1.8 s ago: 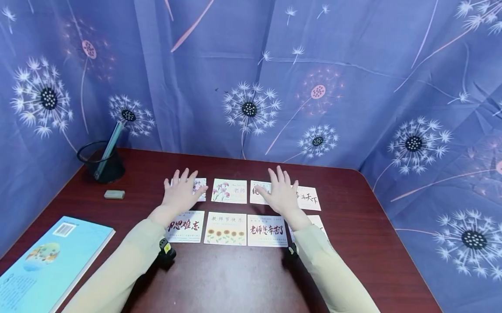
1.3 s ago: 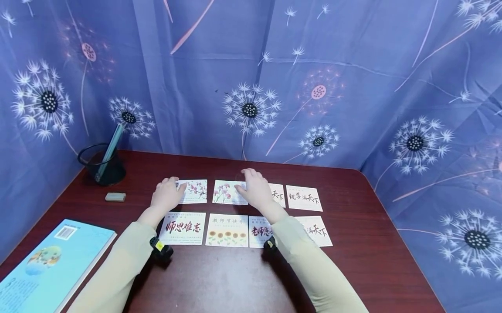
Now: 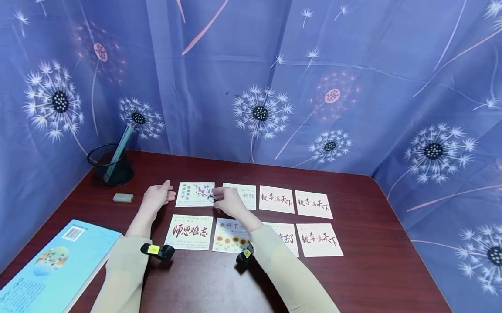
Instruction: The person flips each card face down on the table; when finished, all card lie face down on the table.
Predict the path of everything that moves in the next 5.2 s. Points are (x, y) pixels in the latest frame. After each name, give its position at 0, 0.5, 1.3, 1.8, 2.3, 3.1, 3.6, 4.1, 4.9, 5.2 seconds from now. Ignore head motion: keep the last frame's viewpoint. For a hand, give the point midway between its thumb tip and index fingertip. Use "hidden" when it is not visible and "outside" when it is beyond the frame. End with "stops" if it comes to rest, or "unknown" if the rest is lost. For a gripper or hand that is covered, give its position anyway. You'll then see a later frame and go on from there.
plum blossom greeting card: (195, 194) (196, 194) (195, 193) (194, 192) (193, 191) (193, 185) (192, 179) (194, 178) (197, 187) (197, 189)
left hand: (172, 184) (173, 185) (174, 185) (180, 186) (179, 184) (179, 177) (180, 170) (184, 169) (186, 179) (186, 181)
right hand: (215, 197) (215, 198) (214, 198) (212, 198) (195, 188) (191, 183) (190, 173) (198, 174) (211, 186) (214, 189)

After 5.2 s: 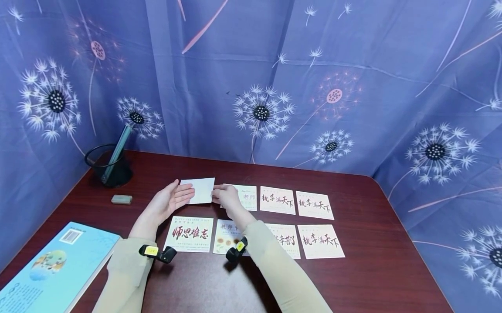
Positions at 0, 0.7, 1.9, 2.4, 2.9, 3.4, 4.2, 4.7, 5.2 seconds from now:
pink carnation greeting card: (239, 197) (239, 197) (239, 197) (239, 197) (240, 197) (240, 196) (238, 195) (238, 189) (239, 182)
left hand: (186, 182) (187, 184) (212, 185) (218, 184) (218, 184) (222, 185) (224, 186) (224, 179) (229, 172)
right hand: (214, 190) (217, 191) (252, 188) (258, 193) (257, 194) (257, 195) (239, 189) (235, 182) (237, 176)

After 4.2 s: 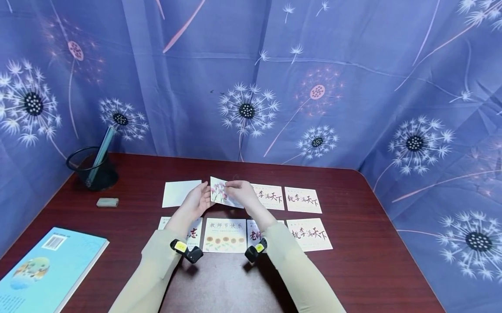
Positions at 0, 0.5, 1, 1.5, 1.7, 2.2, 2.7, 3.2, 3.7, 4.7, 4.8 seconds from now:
pink carnation greeting card: (227, 193) (226, 187) (226, 180) (226, 178) (223, 180) (224, 186) (225, 187) (225, 190) stops
left hand: (213, 185) (212, 178) (216, 170) (214, 168) (213, 169) (203, 175) (207, 182) unknown
right hand: (227, 187) (223, 180) (225, 174) (233, 172) (236, 175) (239, 181) (241, 185) (242, 187) (244, 187) (253, 186) (256, 186)

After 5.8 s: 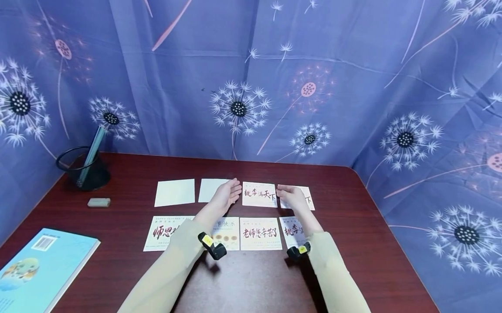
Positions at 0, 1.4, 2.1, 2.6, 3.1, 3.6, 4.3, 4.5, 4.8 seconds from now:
right hand: (281, 189) (280, 191) (279, 192) (280, 192) (279, 192) (277, 191) (261, 185) stops

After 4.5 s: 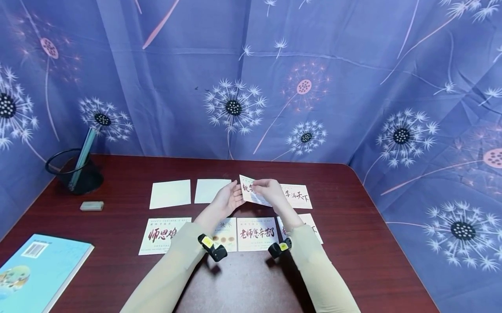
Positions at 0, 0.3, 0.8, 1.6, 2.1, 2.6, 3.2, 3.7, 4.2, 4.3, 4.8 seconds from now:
red calligraphy greeting card: (255, 191) (256, 188) (256, 180) (255, 182) (257, 187) (255, 190) (254, 192) stops
left hand: (242, 184) (244, 181) (249, 173) (247, 174) (241, 181) (243, 186) unknown
right hand: (254, 185) (256, 183) (256, 174) (269, 176) (273, 183) (271, 186) (273, 189) (278, 188) (296, 190) (299, 190) (316, 192)

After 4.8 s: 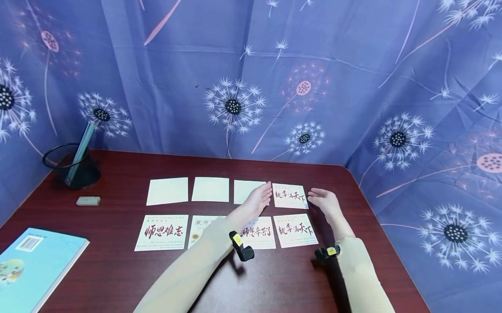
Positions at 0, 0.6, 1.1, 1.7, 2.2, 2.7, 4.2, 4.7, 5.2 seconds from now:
red calligraphy greeting card: (289, 196) (290, 196) (290, 196) (290, 197) (291, 197) (292, 196) (289, 192) (290, 188) (291, 183)
left hand: (273, 184) (274, 185) (273, 184) (273, 185) (273, 184) (275, 187) (278, 185) (282, 181) (286, 176)
right hand: (313, 193) (310, 195) (310, 195) (310, 195) (311, 195) (310, 196) (289, 187) (290, 182) (294, 175)

